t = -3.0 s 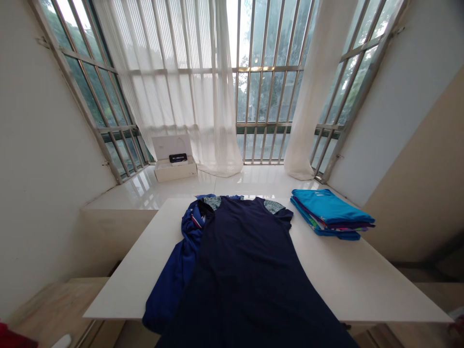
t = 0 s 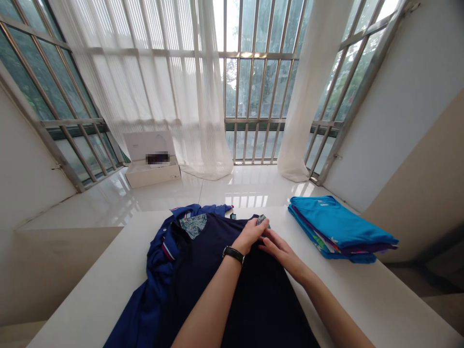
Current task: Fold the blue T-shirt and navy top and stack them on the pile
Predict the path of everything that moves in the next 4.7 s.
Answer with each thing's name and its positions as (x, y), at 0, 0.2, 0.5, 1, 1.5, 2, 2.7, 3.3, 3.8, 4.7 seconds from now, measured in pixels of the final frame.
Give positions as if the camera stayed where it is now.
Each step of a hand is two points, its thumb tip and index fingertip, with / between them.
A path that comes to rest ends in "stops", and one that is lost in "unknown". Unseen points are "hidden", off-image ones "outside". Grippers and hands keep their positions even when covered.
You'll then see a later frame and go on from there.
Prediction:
navy top with patterned shoulders: (243, 295) (242, 294) (246, 291) (236, 294) (240, 285) (242, 283) (242, 286) stops
left hand: (267, 218)/(267, 227) (262, 223)/(265, 227) (259, 222)/(262, 217) (222, 238)/(220, 225) (190, 240)/(195, 230) (194, 239)/(188, 228) (192, 231)/(187, 224) (193, 231)/(181, 220) (190, 234)/(189, 217) (212, 224)/(220, 217)
right hand: (264, 237)/(257, 228) (267, 234)/(263, 232) (258, 245)/(258, 228) (256, 247)/(261, 230) (267, 241)/(272, 226) (267, 243)/(271, 227) (268, 243)/(271, 228) (267, 243)/(271, 228) (268, 243)/(271, 228) (275, 234)/(272, 223)

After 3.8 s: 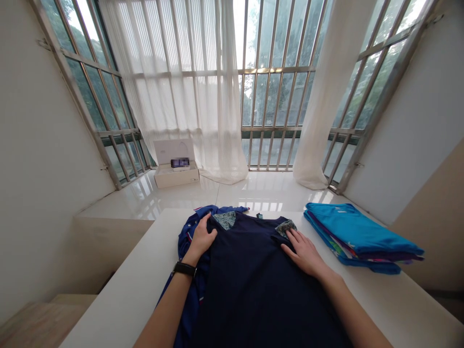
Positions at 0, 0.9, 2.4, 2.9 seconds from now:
left hand: (212, 229)/(211, 214) (231, 222)/(237, 216) (245, 221)/(249, 216) (237, 231)/(236, 220)
right hand: (283, 244)/(286, 231) (290, 236)/(287, 226) (281, 240)/(282, 223) (280, 243)/(278, 229)

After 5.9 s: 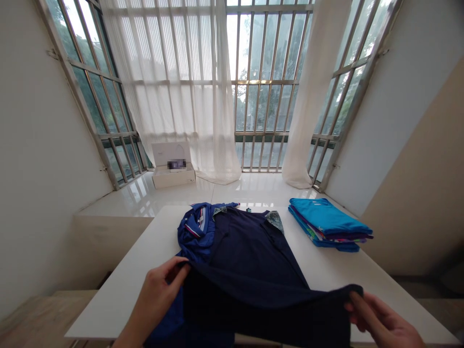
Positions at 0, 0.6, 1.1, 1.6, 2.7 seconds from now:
navy top with patterned shoulders: (254, 276) (254, 266) (248, 266) (249, 272) (259, 261)
left hand: (190, 265)/(190, 264) (202, 235)/(199, 242) (199, 254)/(198, 250) (201, 271)/(201, 261) (206, 302)/(224, 291)
right hand: (348, 294)/(345, 296) (311, 253)/(311, 247) (273, 269)/(269, 273) (238, 254)/(228, 234) (226, 236)/(219, 239)

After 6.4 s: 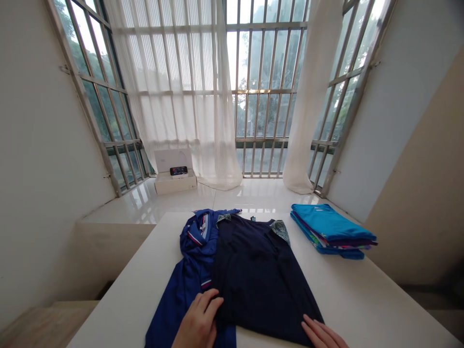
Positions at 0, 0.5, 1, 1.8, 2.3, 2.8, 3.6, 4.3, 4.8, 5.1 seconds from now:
navy top with patterned shoulders: (258, 276) (261, 285) (275, 287) (269, 268) (265, 263) (245, 261) (241, 233) (249, 239) (252, 268) (253, 273)
left hand: (202, 318)/(223, 300) (201, 316)/(219, 307) (221, 279)/(234, 266) (233, 234)/(224, 230) (236, 238)/(237, 230) unknown

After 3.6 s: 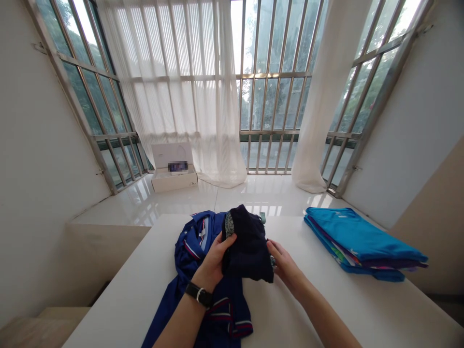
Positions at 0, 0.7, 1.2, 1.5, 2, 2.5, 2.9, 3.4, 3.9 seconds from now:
navy top with patterned shoulders: (248, 246) (258, 255) (265, 302) (266, 309) (266, 310) (268, 311) (270, 309) (271, 320) (279, 312)
left hand: (239, 235)/(239, 227) (247, 244)/(247, 232) (258, 290)/(265, 277) (262, 296)/(270, 285) (259, 290)/(273, 272) (261, 290)/(270, 283) (264, 293)/(265, 278) (262, 303)/(265, 294) (258, 300)/(258, 293)
right hand: (267, 241)/(263, 239) (271, 249)/(267, 253) (273, 277)/(263, 248) (273, 298)/(260, 261) (270, 284)/(262, 250) (268, 288)/(265, 269) (269, 277)/(268, 270) (278, 299)/(269, 290) (277, 274)/(273, 274)

